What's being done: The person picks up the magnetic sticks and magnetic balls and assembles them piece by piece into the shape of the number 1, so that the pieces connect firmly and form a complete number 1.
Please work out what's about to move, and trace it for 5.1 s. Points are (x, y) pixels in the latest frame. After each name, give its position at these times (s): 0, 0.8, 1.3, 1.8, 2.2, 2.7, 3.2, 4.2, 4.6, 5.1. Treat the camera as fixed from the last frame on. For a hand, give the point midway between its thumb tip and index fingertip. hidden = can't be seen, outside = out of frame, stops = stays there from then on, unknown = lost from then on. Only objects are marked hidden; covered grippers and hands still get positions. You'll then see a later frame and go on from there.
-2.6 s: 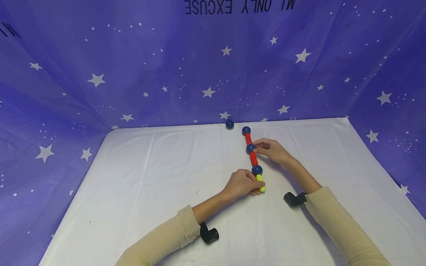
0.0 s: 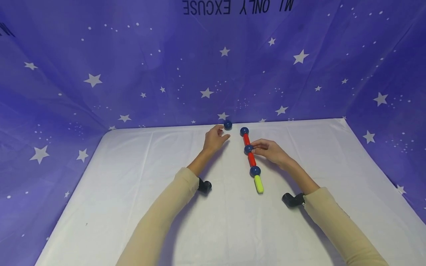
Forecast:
blue magnetic ball: (228, 125) (228, 124) (227, 124) (228, 124) (228, 126) (229, 131) (232, 137) (239, 154) (241, 160) (243, 169)
left hand: (226, 131) (226, 124) (227, 124) (226, 124) (227, 126) (228, 130) (231, 137) (238, 155) (240, 161) (241, 169)

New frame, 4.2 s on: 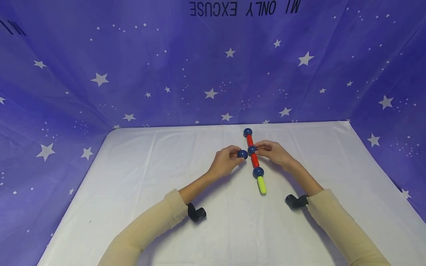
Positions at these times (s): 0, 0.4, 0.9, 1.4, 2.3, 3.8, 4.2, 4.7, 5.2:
blue magnetic ball: (243, 155) (244, 161) (246, 169) (249, 177) (253, 188) (265, 200) stops
left hand: (242, 155) (243, 162) (244, 170) (248, 178) (253, 191) (264, 203) stops

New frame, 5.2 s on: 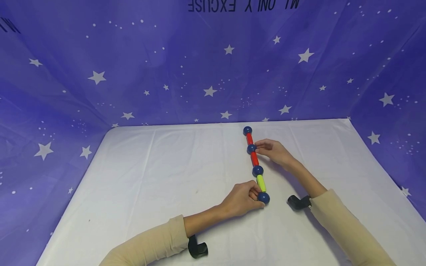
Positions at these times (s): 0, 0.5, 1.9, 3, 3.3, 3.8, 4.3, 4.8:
blue magnetic ball: (264, 198) (264, 198) (264, 198) (259, 198) (257, 198) (251, 197) (245, 197) (241, 197)
chain of magnetic sticks and balls: (255, 159) (255, 159) (255, 160) (248, 160) (246, 160) (240, 160) (235, 159) (231, 159)
left hand: (263, 202) (263, 202) (262, 202) (257, 202) (254, 202) (249, 200) (243, 200) (238, 200)
right hand: (255, 149) (266, 159) (261, 184) (257, 182) (255, 183) (248, 182) (243, 182) (238, 182)

